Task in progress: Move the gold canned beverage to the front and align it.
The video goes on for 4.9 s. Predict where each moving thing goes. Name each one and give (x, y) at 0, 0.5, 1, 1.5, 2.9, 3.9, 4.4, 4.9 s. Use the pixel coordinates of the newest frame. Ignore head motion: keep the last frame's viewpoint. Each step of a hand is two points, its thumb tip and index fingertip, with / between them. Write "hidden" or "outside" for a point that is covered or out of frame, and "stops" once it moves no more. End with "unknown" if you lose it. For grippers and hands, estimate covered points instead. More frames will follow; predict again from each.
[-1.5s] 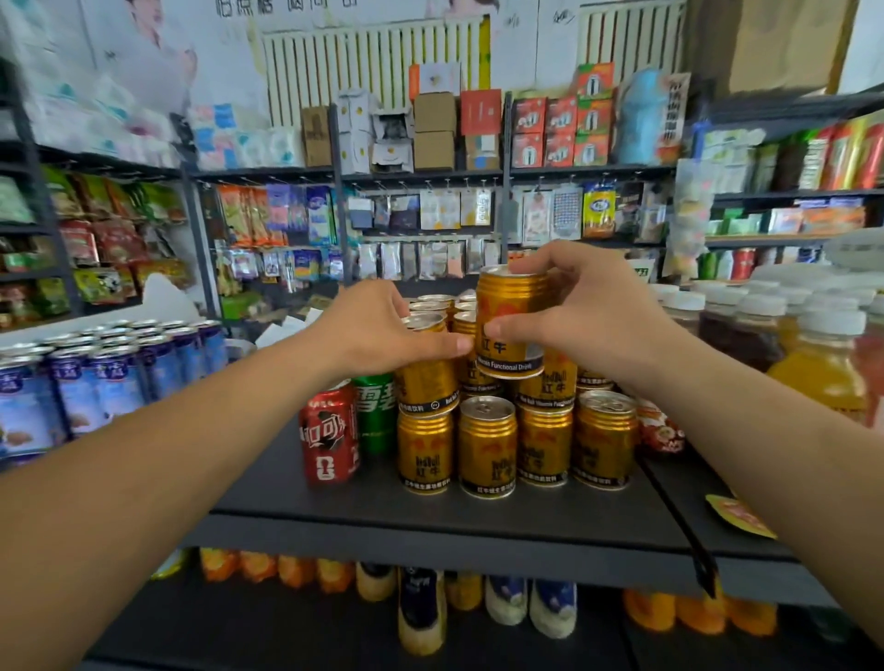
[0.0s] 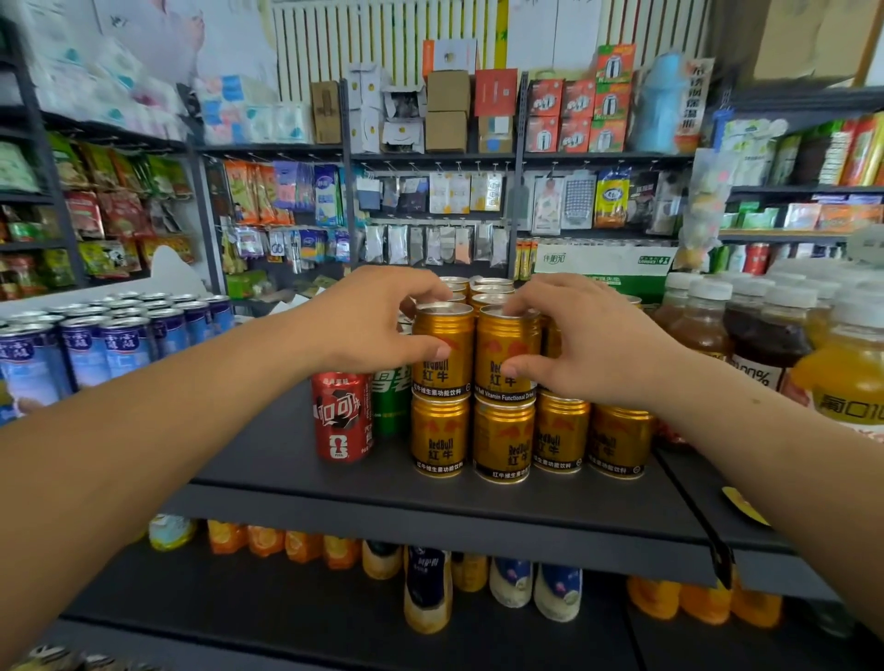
gold Red Bull can: (442, 351) (441, 353) (441, 373) (441, 373) (441, 373) (441, 373) (450, 353) (448, 353)
gold Red Bull can: hidden hidden (296, 356) (317, 357) (680, 310) (629, 352) (642, 349) (642, 349)
left hand: (449, 345)/(451, 299) (446, 338)/(452, 307) (325, 268)/(338, 243) (305, 348)/(317, 323) (691, 253)/(662, 228) (556, 322)/(554, 285) (431, 341)/(439, 294) (441, 333)/(453, 307)
right hand: (499, 366)/(502, 312) (499, 332)/(501, 319) (382, 257)/(391, 252) (280, 304)/(308, 305) (664, 301)/(687, 261) (622, 349)/(645, 291) (520, 354)/(523, 290) (495, 357)/(494, 306)

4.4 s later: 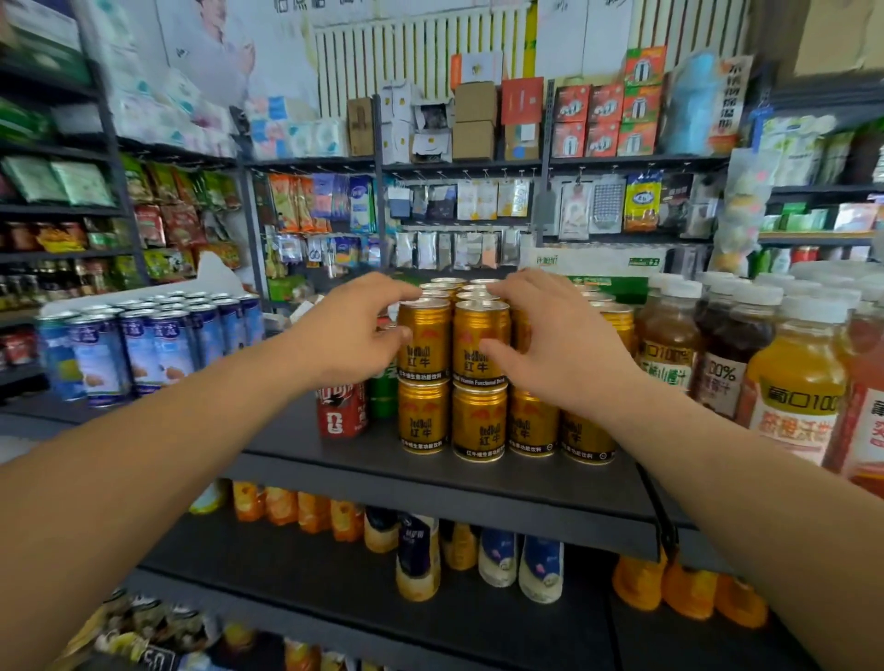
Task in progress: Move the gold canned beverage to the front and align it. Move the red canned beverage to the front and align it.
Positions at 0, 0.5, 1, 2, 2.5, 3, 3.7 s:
gold Red Bull can: (481, 342) (470, 345) (457, 343) (426, 338) stops
gold Red Bull can: (424, 340) (413, 337) (318, 320) stops
red Coca-Cola can: (341, 407) (341, 407) (341, 407) (345, 391) (340, 394) (346, 392) (314, 389)
left hand: (408, 330)/(420, 289) (419, 323)/(433, 301) (332, 327)/(343, 317) (320, 360)/(332, 355) (343, 368)/(336, 352) (338, 369)/(350, 350) (276, 357)/(284, 322)
right hand: (480, 340)/(489, 285) (464, 344)/(468, 300) (371, 308)/(381, 285) (343, 354)/(347, 346) (361, 359)/(360, 356) (340, 357)/(347, 352) (294, 353)/(324, 336)

